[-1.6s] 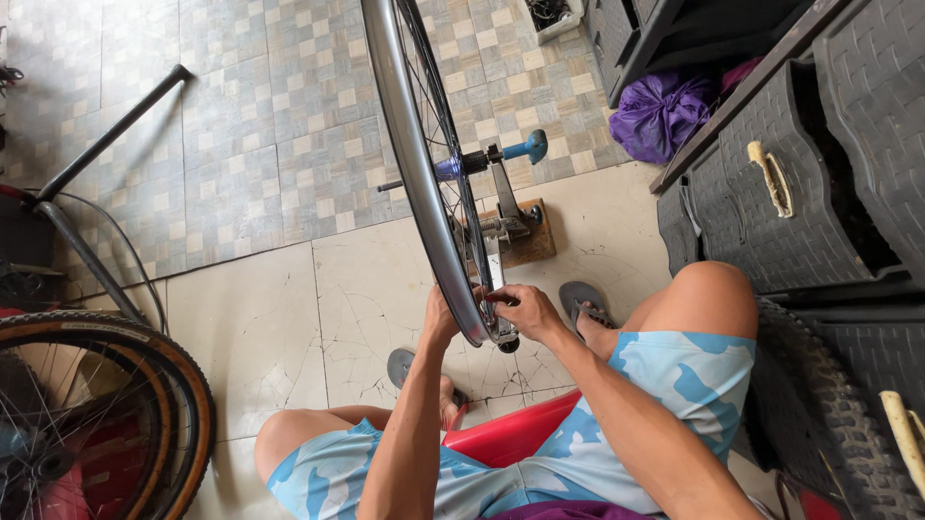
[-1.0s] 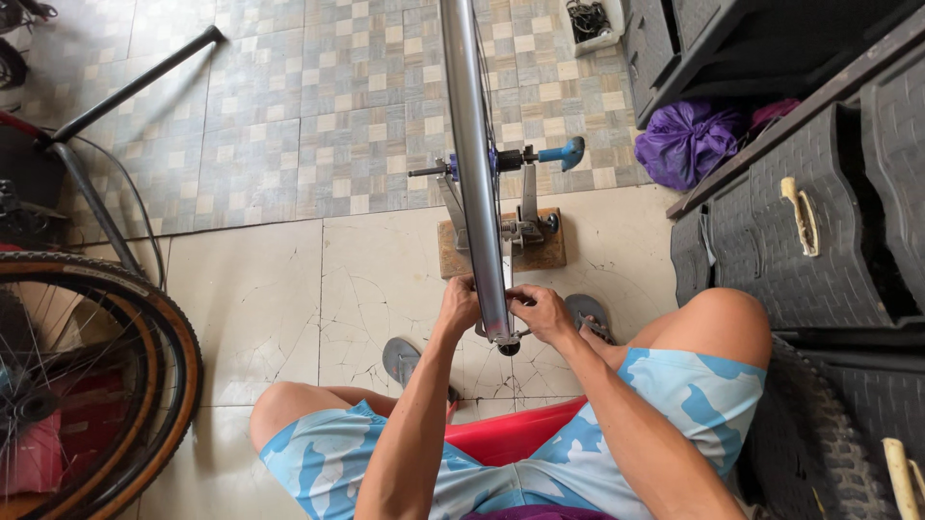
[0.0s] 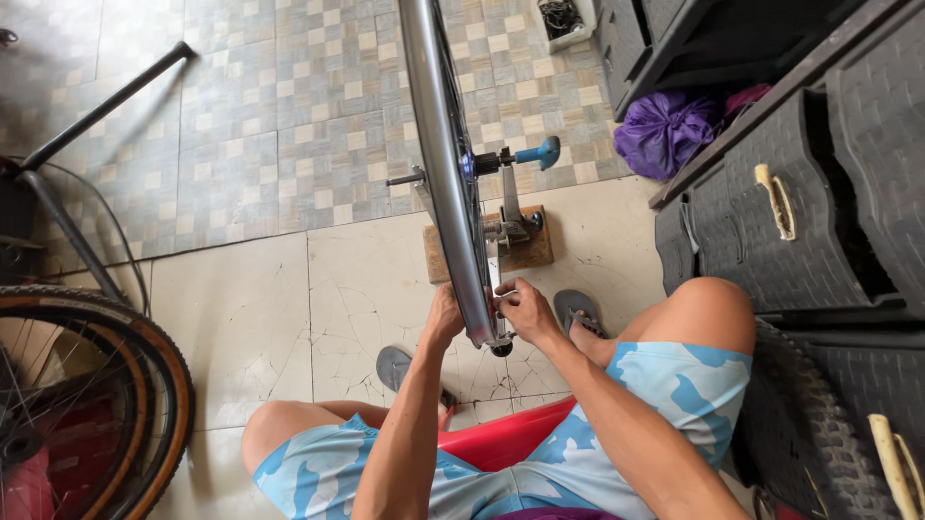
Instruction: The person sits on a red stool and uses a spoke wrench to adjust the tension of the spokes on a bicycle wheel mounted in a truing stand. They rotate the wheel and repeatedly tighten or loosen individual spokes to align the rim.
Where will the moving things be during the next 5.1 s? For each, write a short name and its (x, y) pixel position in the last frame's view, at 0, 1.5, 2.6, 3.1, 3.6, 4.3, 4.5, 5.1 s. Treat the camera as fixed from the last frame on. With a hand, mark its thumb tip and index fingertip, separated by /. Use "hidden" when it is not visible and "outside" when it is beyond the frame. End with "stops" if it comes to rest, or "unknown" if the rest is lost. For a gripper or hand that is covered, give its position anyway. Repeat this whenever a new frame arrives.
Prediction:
silver-rimmed bicycle wheel: (449, 169) (447, 166) (470, 167) (484, 161) (480, 168) (459, 171) stops
small red spoke wrench: (500, 296) (496, 299) (511, 298) (516, 298) (520, 298) (508, 299) stops
left hand: (484, 292)/(487, 294) (477, 291)/(477, 292) (491, 285)/(491, 281) (493, 281)/(495, 285) (493, 282)/(493, 285) (495, 293)/(488, 296) (493, 290)/(485, 294) (500, 304)/(491, 295)
right hand: (499, 300)/(501, 294) (491, 305)/(487, 309) (495, 309)/(497, 302) (504, 294)/(496, 292) (504, 303)/(503, 297) (510, 296)/(504, 291) (494, 301)/(498, 298) (503, 304)/(505, 290)

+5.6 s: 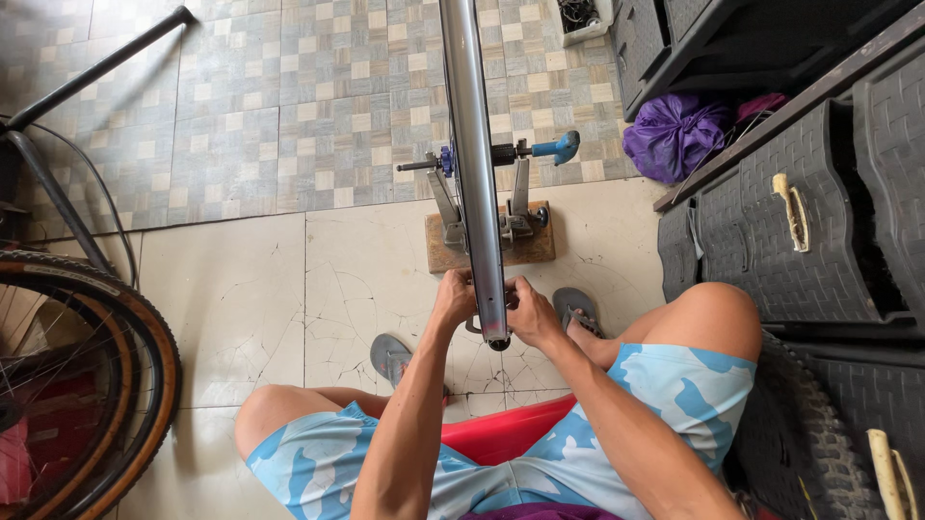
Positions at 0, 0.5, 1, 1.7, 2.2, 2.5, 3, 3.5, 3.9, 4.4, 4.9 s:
right hand: (491, 305)/(505, 288) (497, 302)/(507, 291) (498, 298)/(492, 303) (496, 299)/(495, 301) (499, 298)/(496, 290) (500, 288)/(496, 288) (504, 287)/(496, 288) (502, 295)/(501, 286) (495, 294)/(497, 286) (497, 297)/(494, 289) (502, 289)/(501, 276)

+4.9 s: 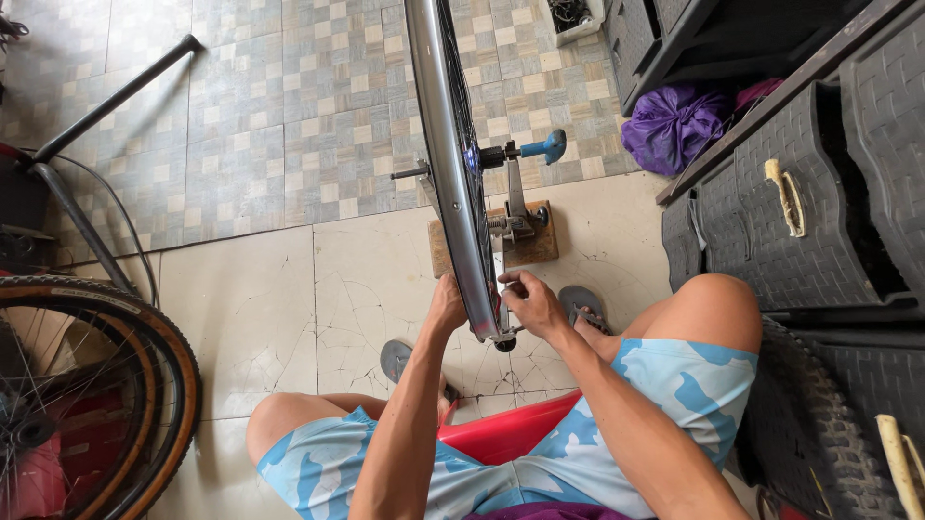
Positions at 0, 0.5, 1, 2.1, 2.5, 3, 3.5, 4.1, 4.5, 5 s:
right hand: (503, 292)/(502, 279) (490, 312)/(504, 277) (498, 298)/(492, 297) (495, 304)/(506, 294) (509, 297)/(504, 289) (505, 299)/(500, 291) (502, 299)/(500, 291) (505, 299)/(504, 294) (494, 305)/(497, 294) (500, 293)/(494, 303)

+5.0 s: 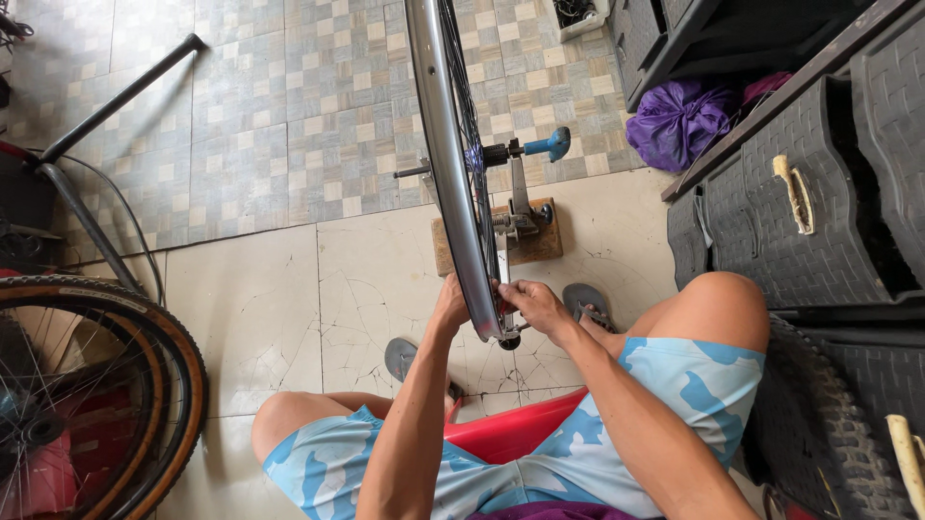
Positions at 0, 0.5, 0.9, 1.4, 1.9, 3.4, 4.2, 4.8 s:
right hand: (501, 289)/(496, 299) (511, 284)/(515, 289) (501, 293)/(495, 298) (508, 296)/(503, 286) stops

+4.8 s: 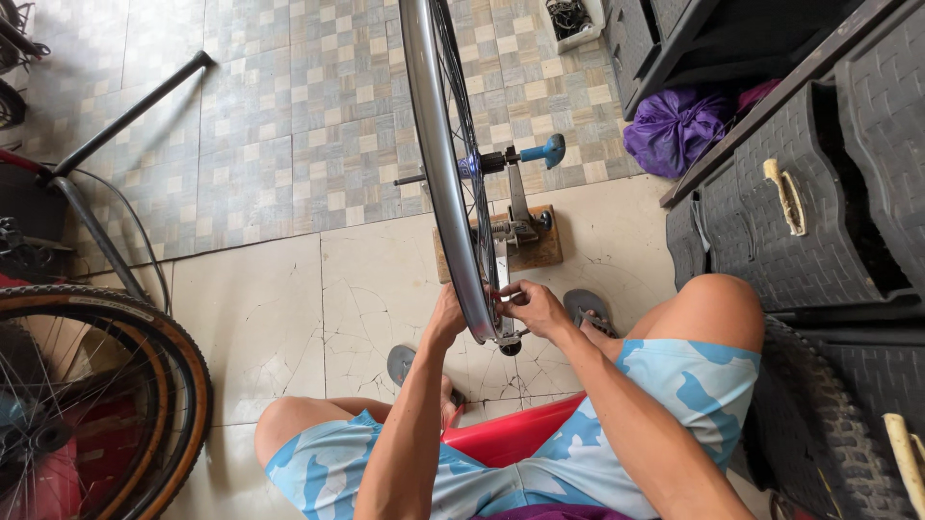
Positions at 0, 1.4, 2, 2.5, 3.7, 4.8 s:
silver-rimmed bicycle wheel: (452, 169) (450, 165) (452, 168) (474, 165) (452, 170) (454, 170)

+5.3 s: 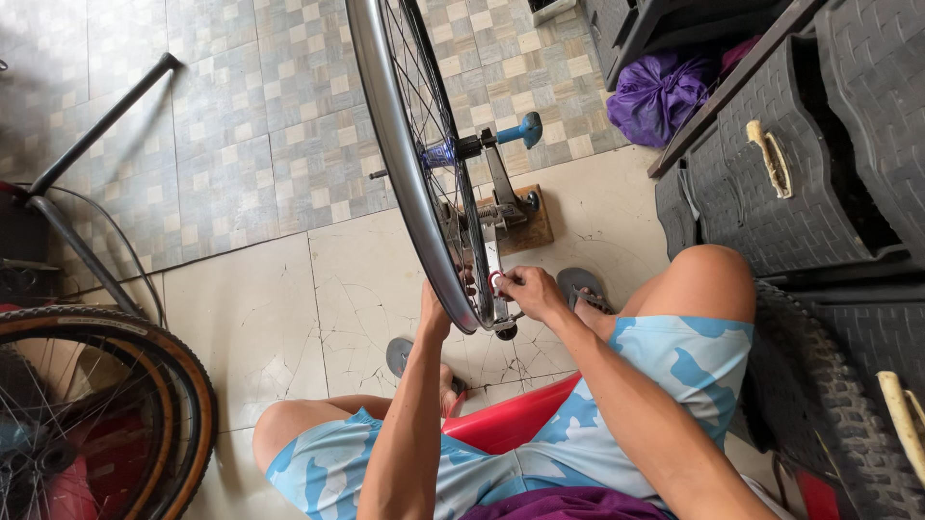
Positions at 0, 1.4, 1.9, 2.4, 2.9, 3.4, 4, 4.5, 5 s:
left hand: (457, 268)/(469, 267) (473, 278)/(475, 285) (471, 279)/(476, 284) (472, 277)/(472, 284) (479, 285)/(478, 284) (478, 284)/(477, 282) (477, 286)/(473, 290) (468, 281)/(472, 293) (470, 283)/(472, 279)
right hand: (500, 280)/(503, 286) (490, 297)/(488, 291) (485, 300)/(487, 295) (481, 295)/(485, 287) (493, 293)/(494, 280) (490, 295)/(494, 291) (483, 301)/(484, 281) (477, 308)/(485, 276) (491, 296)/(489, 298)

